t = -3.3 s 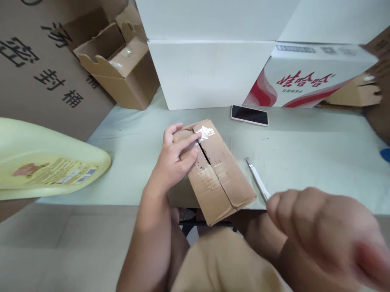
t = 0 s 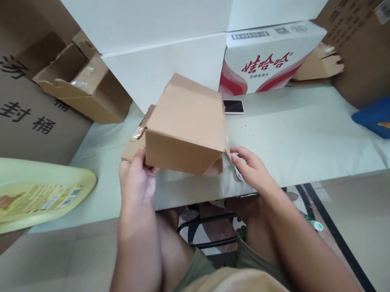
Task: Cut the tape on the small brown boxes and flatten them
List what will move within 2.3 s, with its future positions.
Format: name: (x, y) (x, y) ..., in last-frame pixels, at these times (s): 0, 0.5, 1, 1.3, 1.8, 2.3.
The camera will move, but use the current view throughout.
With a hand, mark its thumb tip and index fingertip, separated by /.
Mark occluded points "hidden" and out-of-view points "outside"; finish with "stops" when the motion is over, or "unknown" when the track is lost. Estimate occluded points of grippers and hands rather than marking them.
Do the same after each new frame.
small brown taped cardboard box: (185, 128) (201, 135) (204, 138) (207, 141) (202, 161) (190, 158)
white utility knife: (235, 166) (240, 175) (240, 175) (240, 175) hidden hidden
left hand: (150, 145)/(144, 142) (169, 146)/(173, 148) (168, 148)/(166, 138) (158, 153)/(167, 154) unknown
right hand: (229, 155)/(224, 152) (228, 159)/(233, 129) (233, 153)/(243, 134) (249, 143)/(242, 144) (261, 148)/(252, 144) (245, 148)/(245, 145)

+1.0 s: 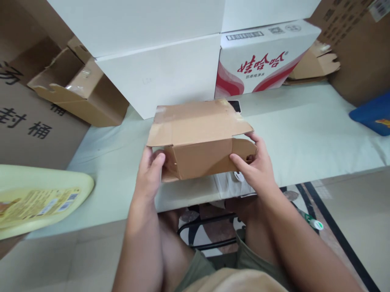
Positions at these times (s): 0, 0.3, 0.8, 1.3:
small brown taped cardboard box: (200, 140) (204, 142) (198, 163) (186, 160)
left hand: (164, 151)/(163, 140) (153, 156)/(163, 157) unknown
right hand: (229, 154)/(239, 134) (246, 143)/(239, 145) (256, 149)/(248, 145) (242, 149)/(242, 146)

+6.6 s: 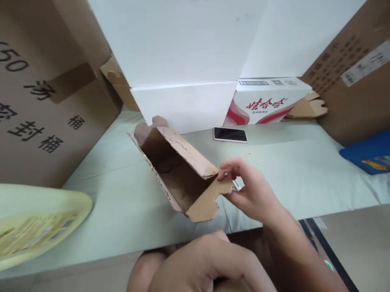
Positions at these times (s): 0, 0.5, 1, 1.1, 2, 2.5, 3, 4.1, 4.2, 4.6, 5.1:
small brown taped cardboard box: (179, 170) (204, 167) (205, 164) (205, 161) (212, 169) (211, 175) (210, 185) stops
right hand: (224, 182)/(220, 179) (252, 187)/(241, 186) (248, 183)/(243, 184) (246, 182)/(243, 185) (238, 179)/(237, 165) (244, 175)/(236, 174) (239, 184)/(233, 175) (243, 180)/(229, 173) (237, 184)/(228, 175) (236, 186)/(228, 177) (233, 186)/(229, 178)

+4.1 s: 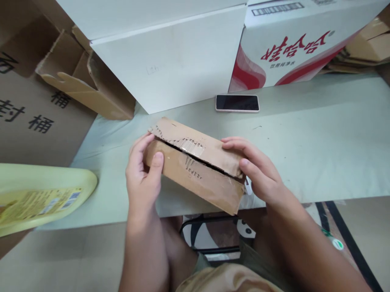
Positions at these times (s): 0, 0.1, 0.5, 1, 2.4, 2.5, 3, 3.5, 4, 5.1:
left hand: (160, 152)/(155, 136) (162, 152)/(156, 136) (163, 152)/(158, 136) (165, 152)/(168, 140) (162, 152)/(166, 140) (162, 153)/(165, 139) (160, 153)/(164, 139) (162, 151)/(166, 139) (162, 152)/(166, 141) (165, 154)/(170, 142)
right hand: (236, 160)/(220, 151) (229, 164)/(219, 153) (229, 166)/(219, 155) (226, 166)/(221, 157) (228, 164)/(220, 161) (229, 163)/(221, 161) (228, 167)/(224, 163) (223, 172)/(223, 164) (226, 166)/(225, 164) (221, 172)/(226, 164)

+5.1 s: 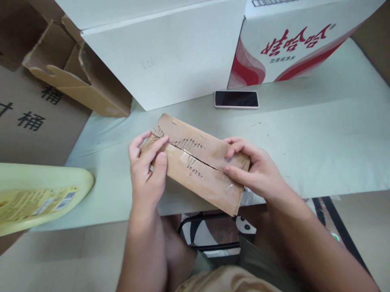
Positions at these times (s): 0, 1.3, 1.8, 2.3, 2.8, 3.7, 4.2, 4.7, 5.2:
small brown taped cardboard box: (197, 163) (200, 152) (201, 168) (196, 176) (197, 176) (197, 178) (200, 178) (211, 178) (225, 180)
white utility knife: (248, 187) (248, 187) hidden hidden hidden hidden (236, 159) (247, 141) (304, 163)
left hand: (163, 150)/(168, 139) (168, 155)/(179, 167) (150, 145)/(155, 133) (170, 158)/(160, 130) (171, 159)/(166, 132) (171, 160)/(175, 145) (174, 158)/(177, 143) (182, 159)/(185, 143) (192, 164)/(196, 147)
right hand: (222, 168)/(226, 160) (258, 188)/(243, 143) (217, 183)/(211, 167) (214, 189)/(205, 174) (217, 186)/(208, 171) (223, 177)/(215, 172) (237, 161)/(235, 155) (243, 143)/(244, 141) (309, 165)/(275, 159)

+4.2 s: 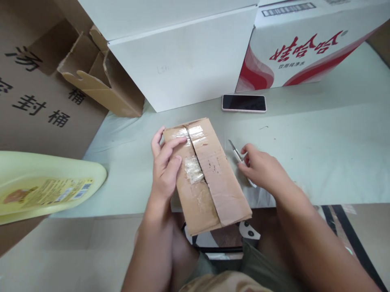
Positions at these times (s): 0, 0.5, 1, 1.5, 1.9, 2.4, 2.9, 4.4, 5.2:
small brown taped cardboard box: (206, 176) (217, 176) (230, 179) (220, 177) (221, 179) (222, 179) (221, 179) (222, 180) (218, 184)
white utility knife: (242, 161) (253, 143) (307, 165) (240, 196) (251, 187) (255, 184) (246, 182) (268, 207) (258, 185)
left hand: (183, 155)/(186, 142) (190, 157)/(193, 143) (200, 162)/(203, 146) (202, 164)/(205, 146) (202, 164)/(205, 146) (201, 162)/(199, 142) (200, 163)/(198, 143) (194, 169)/(188, 140) (189, 169)/(187, 154)
right hand: (242, 163)/(241, 157) (249, 144)/(250, 142) (312, 164)/(280, 159) (226, 186)/(218, 179) (232, 178)/(228, 172) (232, 180)/(226, 168) (231, 176)/(222, 168) (239, 205)/(232, 194) (240, 176)/(232, 165)

